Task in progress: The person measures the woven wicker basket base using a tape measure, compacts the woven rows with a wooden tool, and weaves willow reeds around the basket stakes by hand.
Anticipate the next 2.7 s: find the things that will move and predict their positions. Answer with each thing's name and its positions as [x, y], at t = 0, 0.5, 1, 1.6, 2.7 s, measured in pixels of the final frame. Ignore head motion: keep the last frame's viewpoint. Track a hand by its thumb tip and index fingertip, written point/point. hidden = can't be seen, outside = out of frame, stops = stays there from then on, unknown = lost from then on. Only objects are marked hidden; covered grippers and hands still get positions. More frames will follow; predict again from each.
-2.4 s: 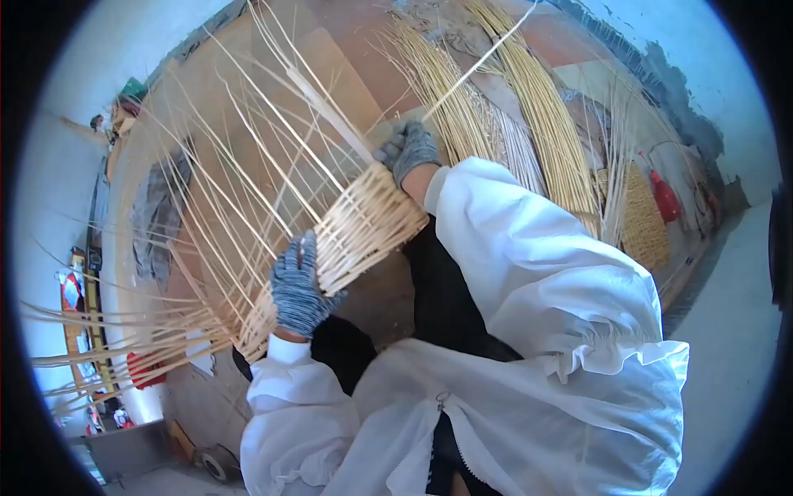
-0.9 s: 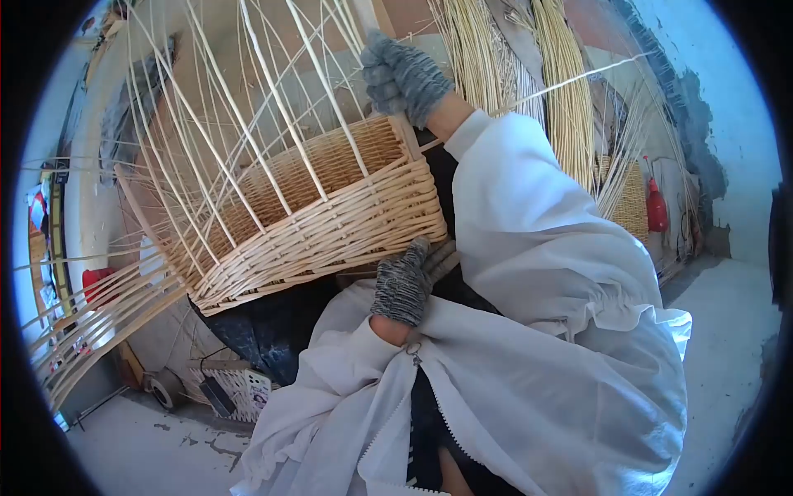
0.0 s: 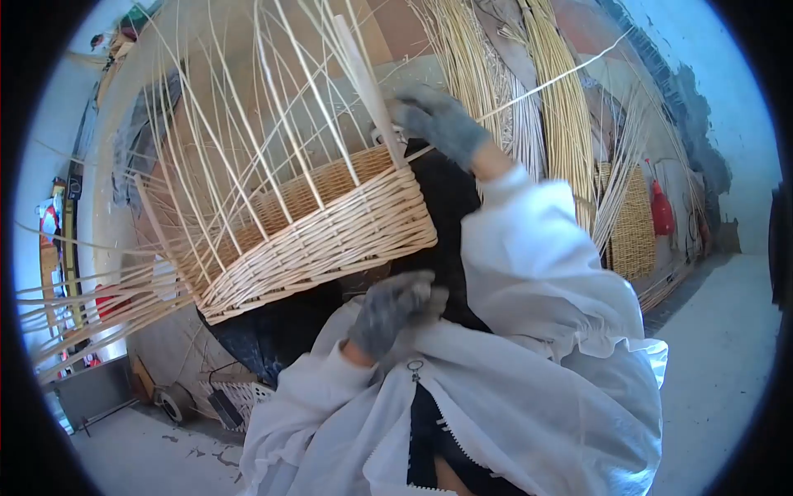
woven wicker basket: [310, 236] [312, 224] [281, 240] [266, 262] [223, 288]
thin willow reed: [539, 89] [536, 113] [509, 141] [514, 94] [514, 94]
left hand: [421, 286]/[426, 276] [418, 205]/[387, 160] [415, 188]/[392, 160] [261, 309]/[238, 258] [197, 290]/[194, 285]
right hand: [396, 114]/[394, 107] [456, 135]/[443, 144] [445, 158]/[428, 154] [318, 279]/[277, 227] [189, 264]/[194, 262]

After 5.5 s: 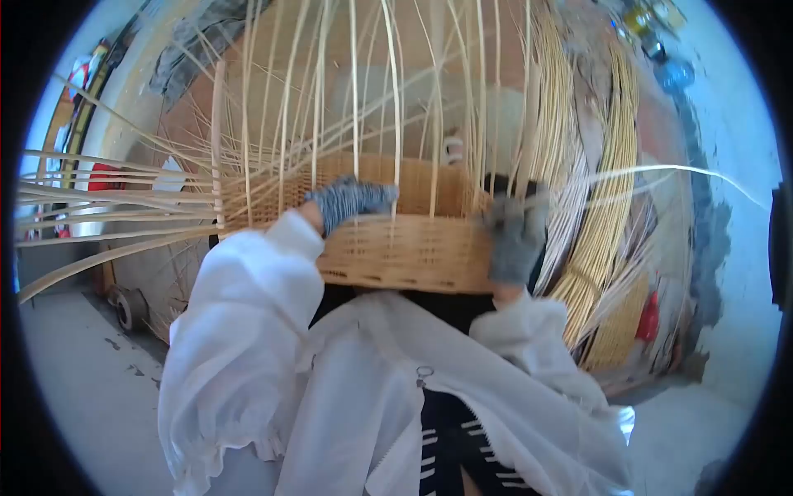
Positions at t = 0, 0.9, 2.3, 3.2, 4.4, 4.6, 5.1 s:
woven wicker basket: [365, 226] [380, 233] [308, 249] [344, 246] [353, 234] [359, 239] [384, 234]
thin willow reed: [595, 198] [617, 151] hidden hidden hidden hidden hidden
thin willow reed: hidden hidden [441, 191] [522, 137] [570, 120] [551, 78] [622, 166]
left hand: [392, 192]/[384, 204] [472, 218]/[446, 233] [226, 262]/[221, 243] [266, 214]/[267, 203] [357, 204]/[341, 199] [368, 203]/[342, 214] [393, 140]/[393, 124]
right hand: [523, 201]/[532, 180] [563, 174]/[563, 151] [368, 209]/[364, 199] [333, 191]/[338, 192] [503, 177]/[500, 159] [507, 206]/[498, 187] [482, 194]/[483, 188]

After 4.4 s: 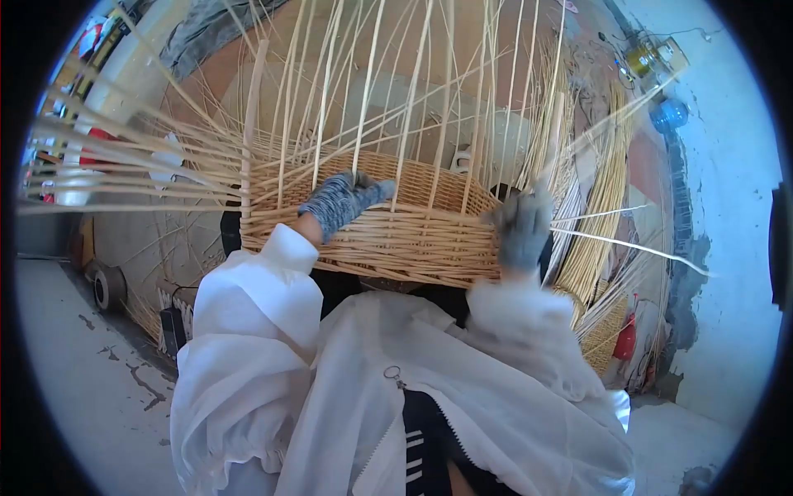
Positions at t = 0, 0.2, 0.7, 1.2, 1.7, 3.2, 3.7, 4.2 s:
woven wicker basket: [378, 223] [383, 228] [418, 222] [405, 218] [434, 242] [363, 261] [346, 225] [330, 239]
thin willow reed: [582, 143] [574, 107] [621, 183] [483, 88] [654, 219] [637, 263] hidden hidden
thin willow reed: hidden hidden hidden hidden hidden hidden [107, 208] [494, 219]
left hand: [388, 194]/[368, 188] [400, 194]/[366, 203] [425, 140]/[424, 126] [457, 207]/[435, 209] [494, 215]/[453, 217] [348, 279]/[307, 242] [254, 224]/[238, 217] [246, 215]/[243, 204]
right hand: [522, 184]/[519, 168] [526, 208]/[518, 192] [507, 195]/[507, 191] [485, 123]/[491, 93] [606, 246]/[602, 211] [598, 233]/[592, 235] [153, 251]/[154, 216] [359, 213]/[360, 215]

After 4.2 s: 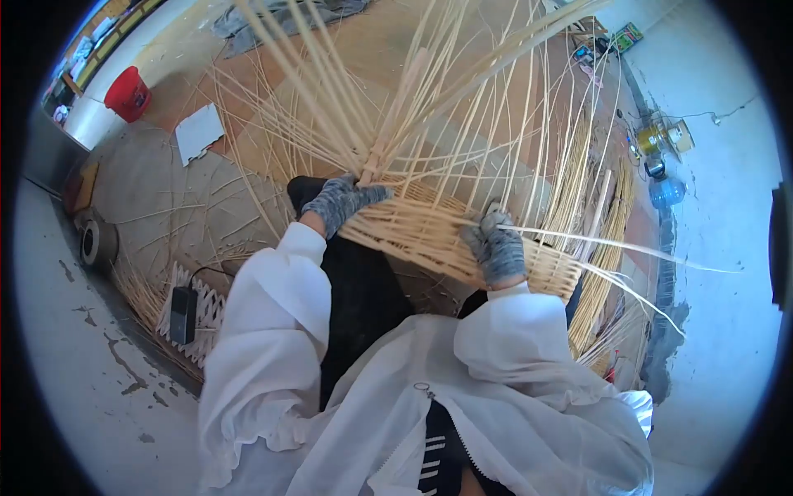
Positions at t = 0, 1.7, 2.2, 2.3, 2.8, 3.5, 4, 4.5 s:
woven wicker basket: [452, 236] [474, 227] [526, 249] [511, 240] [484, 252] [523, 251] [537, 261] [501, 241]
thin willow reed: [582, 238] [489, 157] [642, 258] [627, 251] [616, 238] [631, 211] [684, 285] [668, 272]
left hand: [383, 193]/[363, 183] [468, 200]/[441, 206] [521, 210]/[492, 184] [533, 236]/[513, 225] [519, 230]/[486, 211] [568, 250]/[551, 243] [586, 269]/[581, 228] [458, 217]/[427, 188]
right hand: [478, 220]/[479, 221] [499, 145]/[499, 139] [585, 241]/[583, 235] [581, 236]/[579, 233] [611, 248]/[611, 232] [611, 221]/[616, 211] [645, 273]/[639, 268] [590, 243]/[588, 239]

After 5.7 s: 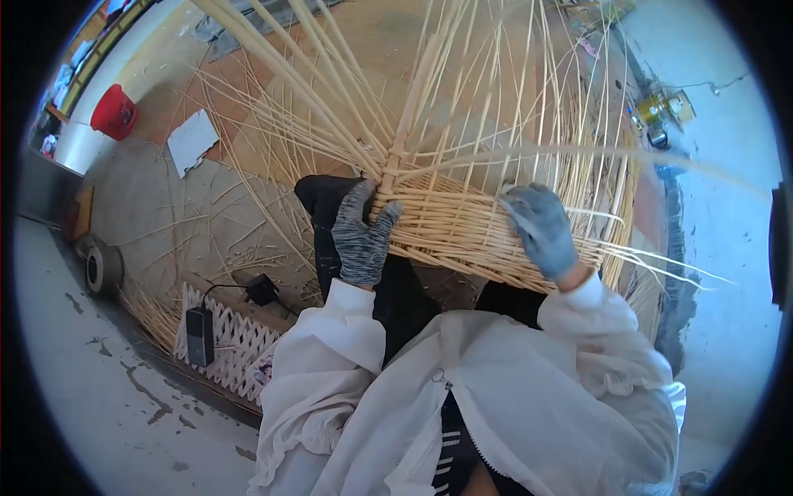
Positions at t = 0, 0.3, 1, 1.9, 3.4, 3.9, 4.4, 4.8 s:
woven wicker basket: [477, 229] [493, 237] [517, 226] [524, 241] [565, 239] [526, 234] [540, 249] [533, 242]
thin willow reed: [570, 151] [503, 100] [635, 178] [628, 212] [671, 247] [580, 139] [668, 236] [624, 156]
left hand: [394, 209]/[376, 191] [396, 211]/[380, 194] [467, 194]/[445, 191] [528, 214]/[510, 207] [561, 174]/[558, 171] [560, 225]/[544, 223] [572, 219]/[568, 194] [594, 234]/[576, 227]
right hand: [511, 229]/[505, 207] [476, 141]/[474, 140] [541, 176]/[539, 182] [579, 207]/[575, 200] [610, 237]/[604, 233] [572, 140]/[578, 135] [640, 248]/[641, 237] [607, 176]/[611, 167]

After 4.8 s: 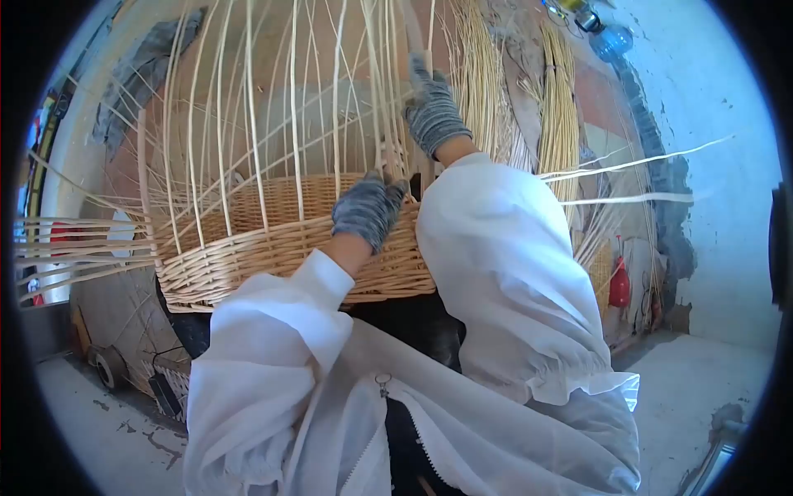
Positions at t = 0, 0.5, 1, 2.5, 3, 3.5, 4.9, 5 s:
woven wicker basket: [297, 246] [302, 254] [299, 250] [341, 247] [244, 268] [206, 275] [383, 246] [383, 246]
thin willow reed: [415, 50] [575, 250] hidden hidden hidden hidden hidden hidden
thin willow reed: hidden hidden hidden hidden hidden [84, 253] [460, 125] [472, 173]
left hand: [406, 187]/[383, 186] [425, 252]/[410, 215] [498, 224]/[484, 212] [433, 116]/[434, 116] [167, 284]/[161, 273] [173, 278]/[164, 266] [418, 79]/[423, 74] [420, 108]/[426, 92]
right hand: [411, 91]/[413, 75] [537, 207]/[525, 208] [499, 183]/[497, 152] [422, 198]/[432, 184] [425, 172]/[412, 177] [119, 287]/[121, 272] [442, 130]/[436, 104] [467, 156]/[468, 150]

